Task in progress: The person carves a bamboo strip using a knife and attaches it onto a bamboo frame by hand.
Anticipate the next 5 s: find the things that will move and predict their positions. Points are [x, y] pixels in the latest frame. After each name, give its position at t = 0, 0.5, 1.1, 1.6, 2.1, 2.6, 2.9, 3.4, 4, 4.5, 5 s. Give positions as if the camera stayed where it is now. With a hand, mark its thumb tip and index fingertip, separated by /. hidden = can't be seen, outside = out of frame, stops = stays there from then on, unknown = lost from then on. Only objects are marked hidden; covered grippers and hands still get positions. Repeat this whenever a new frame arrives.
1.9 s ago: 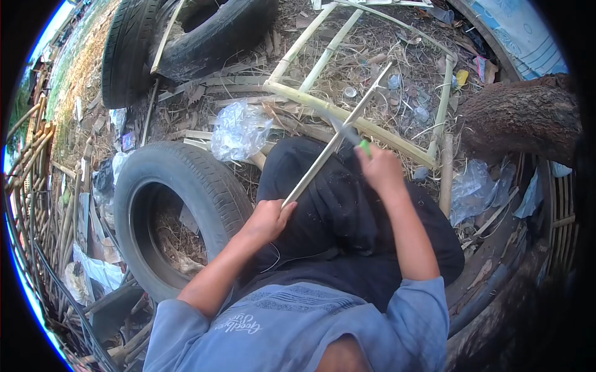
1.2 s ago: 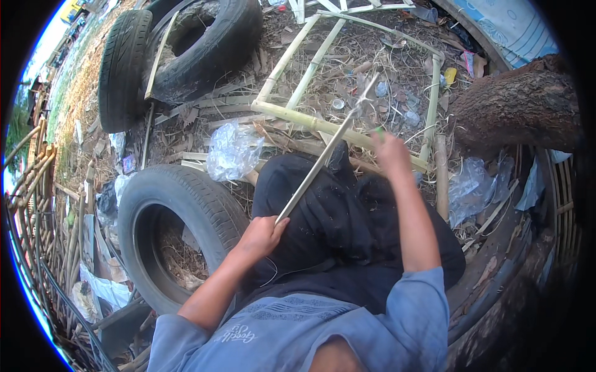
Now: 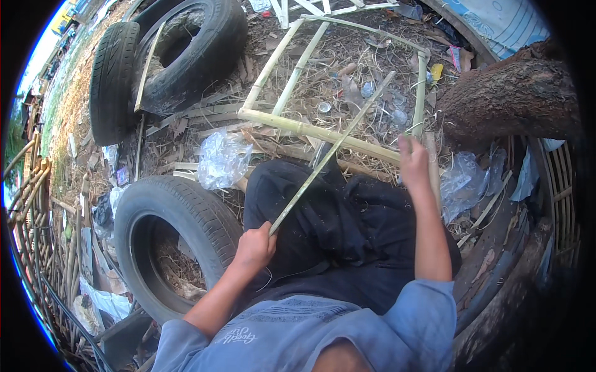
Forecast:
green-handled knife: [404, 141] [363, 137] [345, 154] [372, 123] [364, 122] [351, 145] [347, 146] [350, 141] [347, 151] [332, 163] [329, 163]
long bamboo strip: [333, 151] [334, 150] [331, 155] [336, 150] [333, 143] [325, 142] [319, 146] [324, 145] [324, 149] [318, 141] [319, 143]
left hand: [275, 233]/[268, 232] [276, 228]/[272, 233] [275, 228]/[271, 232] [278, 225]/[272, 230] [274, 223]/[269, 229] [273, 221]/[266, 230] [268, 225]/[262, 232] stops
right hand: [402, 134]/[401, 145] [370, 156]/[369, 167] [351, 170]/[350, 174] [372, 149]/[369, 158] [366, 142]/[364, 153] [359, 158]/[358, 168] [356, 158]/[357, 169] [360, 155]/[359, 167] [353, 165]/[352, 180] [342, 175]/[342, 184] [342, 176]/[344, 184]

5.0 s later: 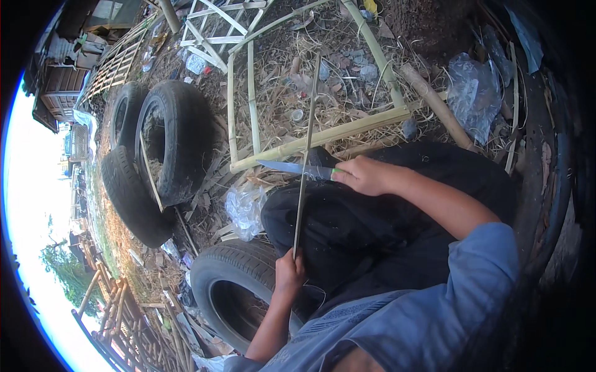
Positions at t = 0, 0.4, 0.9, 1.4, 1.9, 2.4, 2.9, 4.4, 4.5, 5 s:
green-handled knife: [317, 171] [319, 178] [320, 186] [323, 185] [324, 189] [323, 198] [322, 198] [318, 215] [318, 207] [306, 231]
long bamboo strip: [306, 153] [308, 156] [311, 153] [313, 152] [315, 152] [315, 152] [312, 151] [304, 183] [302, 178] [278, 177]
left hand: [299, 248]/[299, 257] [301, 247]/[302, 253] [302, 248]/[302, 256] [303, 248]/[303, 255] [304, 247]/[303, 253] [303, 247]/[303, 252] [302, 245]/[303, 253] [337, 138]/[321, 162] [328, 127]/[314, 154] [286, 103]/[291, 134]
right hand: [334, 176]/[346, 179] [334, 187]/[341, 191] [333, 192]/[345, 194] [337, 191]/[351, 195] [338, 192]/[351, 199] [336, 201]/[353, 213] [335, 205]/[343, 208] [332, 218]/[345, 217] [330, 213]/[343, 214] [320, 242]/[334, 239]

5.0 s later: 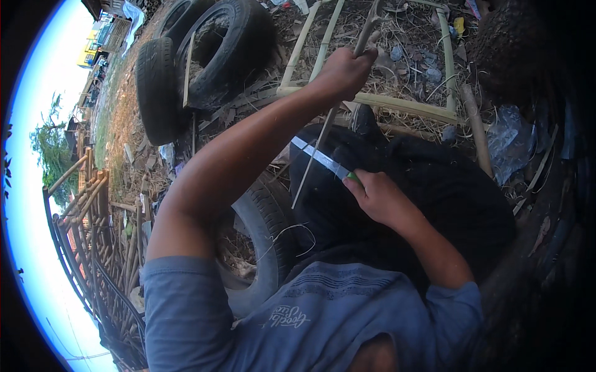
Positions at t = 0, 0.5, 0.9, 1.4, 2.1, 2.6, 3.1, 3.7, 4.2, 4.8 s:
green-handled knife: [335, 167] [313, 183] [346, 169] [388, 173] [388, 158] [325, 166] [326, 166] [382, 107] [382, 99] [352, 131]
long bamboo strip: [336, 105] [290, 59] [200, 34] [303, 103] [335, 95] [352, 108] [353, 110] [354, 108] [358, 113] [358, 106]
left hand: [375, 50]/[365, 76] outside unknown
right hand: [345, 182]/[356, 188] [322, 194]/[339, 197] [351, 187]/[360, 194] [348, 228]/[372, 221] [375, 189]/[376, 193] [335, 174]/[351, 175] [339, 174]/[356, 172] [392, 120]/[408, 125] [392, 108]/[405, 111] [367, 141]/[382, 136]

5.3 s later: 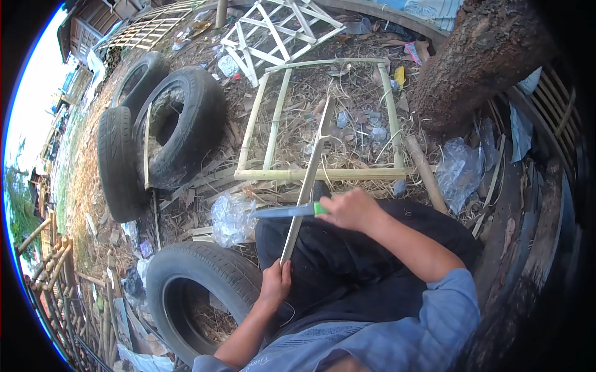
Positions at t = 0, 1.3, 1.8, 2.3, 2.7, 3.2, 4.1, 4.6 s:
green-handled knife: [304, 210] [300, 225] [312, 189] [302, 202] [334, 150] [297, 195] [333, 208] [305, 229]
long bamboo strip: [308, 181] [307, 172] [303, 178] [303, 172] [305, 176] [301, 179] [346, 180] [310, 192]
left hand: [288, 262]/[288, 268] [283, 254]/[285, 271] [283, 252]/[283, 270] [282, 253]/[283, 271] [284, 252]/[286, 268] [287, 253]/[288, 269] [307, 264]/[298, 276] [287, 266]/[276, 273]
right hand: [322, 209]/[336, 201] [313, 232]/[331, 226] [324, 194]/[341, 189] [314, 209]/[334, 204] [338, 159]/[355, 162] [312, 191]/[331, 188] [318, 218]/[322, 215] [318, 237]/[328, 238]

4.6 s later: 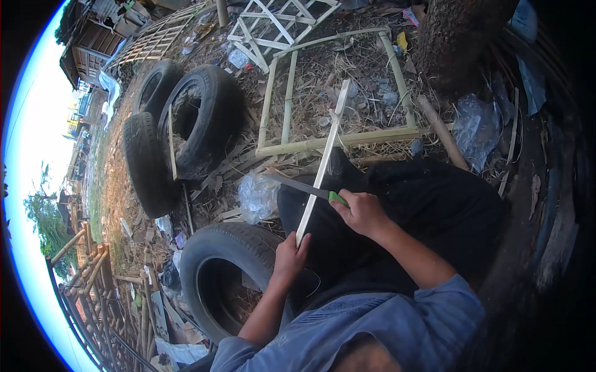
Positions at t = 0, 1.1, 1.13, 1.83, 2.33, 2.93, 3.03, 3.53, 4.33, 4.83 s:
green-handled knife: [320, 193] [344, 144] [338, 152] [365, 122] [358, 142] [370, 139] [372, 135] [368, 135] [376, 134] [441, 95]
long bamboo strip: [325, 160] [329, 160] [329, 161] [332, 159] [328, 166] [339, 181] [340, 180] [335, 176] [344, 176] [350, 178]
left hand: [309, 234]/[299, 244] [310, 233]/[302, 242] [310, 234]/[301, 242] [309, 233]/[300, 242] [303, 242]/[300, 246] [307, 245]/[295, 251] [306, 245]/[294, 250] [307, 247]/[295, 253] [308, 244]/[299, 253] [312, 243]/[299, 253]
right hand: [333, 199]/[345, 202] [354, 153]/[367, 154] [350, 164]/[364, 163] [370, 134]/[385, 132] [365, 153]/[374, 152] [379, 144]/[389, 143] [388, 135]/[397, 137] [380, 140]/[391, 144] [388, 139]/[397, 144] [434, 105]/[441, 117]

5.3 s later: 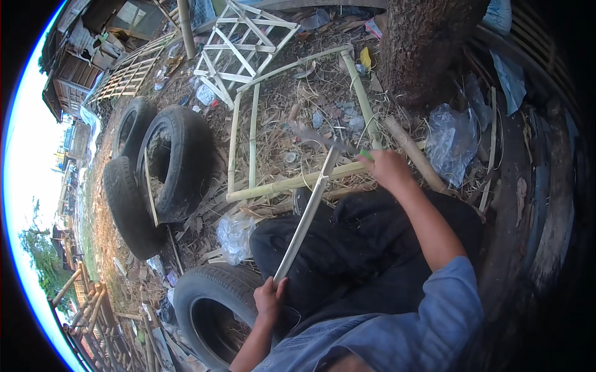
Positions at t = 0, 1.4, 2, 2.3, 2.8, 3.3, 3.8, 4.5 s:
green-handled knife: [351, 149] [359, 147] [364, 154] [373, 157] [367, 154] [365, 154] [388, 134] [369, 158]
right hand: [364, 157]/[375, 161] [372, 160]/[366, 169] [374, 167]/[372, 172] [384, 169]/[379, 178] [376, 165]/[374, 173] [376, 164]/[371, 174] [388, 151]/[377, 163] [383, 167]/[381, 179]

